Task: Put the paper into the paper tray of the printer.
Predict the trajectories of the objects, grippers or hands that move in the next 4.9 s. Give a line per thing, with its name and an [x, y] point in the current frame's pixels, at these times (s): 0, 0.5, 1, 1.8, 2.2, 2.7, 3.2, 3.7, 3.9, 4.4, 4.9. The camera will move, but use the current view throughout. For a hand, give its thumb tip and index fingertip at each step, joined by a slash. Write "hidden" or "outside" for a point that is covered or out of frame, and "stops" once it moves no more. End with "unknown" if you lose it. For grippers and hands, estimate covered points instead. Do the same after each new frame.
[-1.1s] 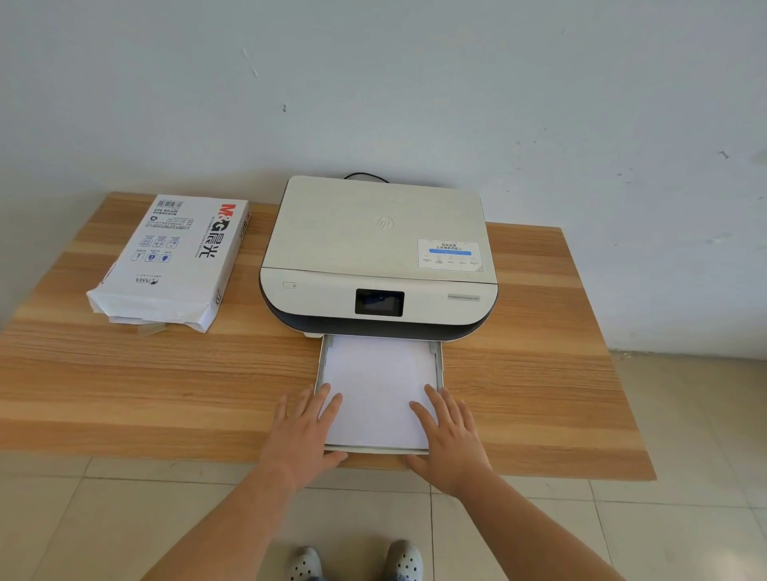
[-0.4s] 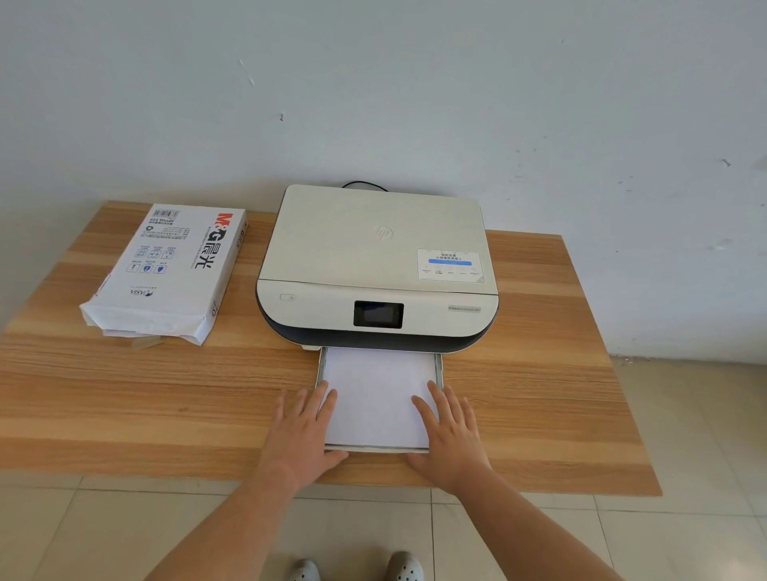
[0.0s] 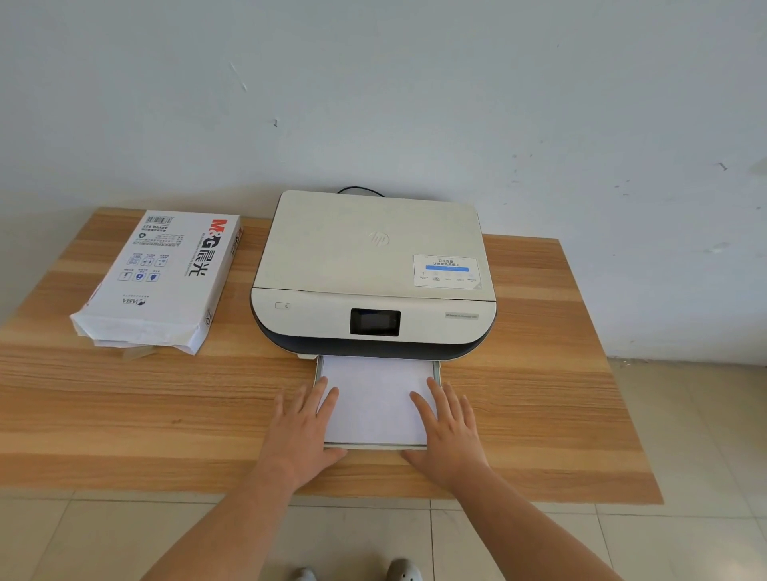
printer paper tray with white paper: [376, 403] [376, 395] [376, 389] [376, 374] [377, 367] [376, 367] [377, 366] [376, 362] stops
left hand: [349, 441]/[336, 381] [350, 423]/[334, 364] [350, 413]/[339, 353] [351, 391]/[341, 326] [351, 377]/[342, 311] [350, 376]/[342, 311] [346, 374]/[341, 311] [344, 367]/[341, 311] [339, 368]/[341, 312] [334, 363]/[340, 313] [332, 360]/[340, 313]
right hand: [402, 444]/[414, 386] [401, 425]/[414, 372] [403, 427]/[416, 369] [405, 398]/[413, 336] [406, 383]/[416, 318] [406, 387]/[415, 320] [409, 384]/[414, 320] [408, 378]/[415, 320] [410, 376]/[415, 320] [413, 371]/[415, 320] [409, 369]/[415, 320]

